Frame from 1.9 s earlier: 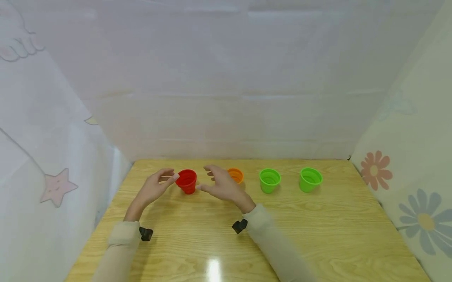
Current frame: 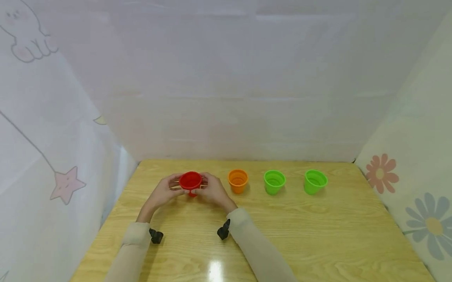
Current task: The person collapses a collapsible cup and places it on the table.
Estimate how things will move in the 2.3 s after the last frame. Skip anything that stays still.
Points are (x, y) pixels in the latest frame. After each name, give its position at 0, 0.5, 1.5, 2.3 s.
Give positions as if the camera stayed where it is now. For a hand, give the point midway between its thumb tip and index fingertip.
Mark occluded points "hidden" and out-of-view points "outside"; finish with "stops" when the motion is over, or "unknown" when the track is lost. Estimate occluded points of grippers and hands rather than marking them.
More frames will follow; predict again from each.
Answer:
red collapsible cup: (191, 183) (193, 185) (225, 196) (246, 201)
left hand: (181, 182) (183, 186) (216, 198) (237, 201)
right hand: (187, 183) (190, 186) (223, 197) (244, 201)

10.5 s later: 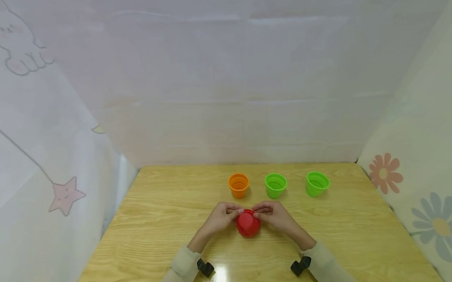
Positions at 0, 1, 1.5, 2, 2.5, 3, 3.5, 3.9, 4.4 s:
red collapsible cup: (248, 222) (251, 222) (250, 232) (249, 228) (246, 213) (249, 214) (250, 217) (251, 217) (250, 222)
left hand: (239, 211) (238, 209) (244, 221) (240, 219) (233, 210) (237, 211) (239, 214) (239, 212) (241, 215)
right hand: (248, 212) (250, 214) (247, 221) (247, 214) (250, 208) (251, 210) (251, 210) (250, 208) (248, 212)

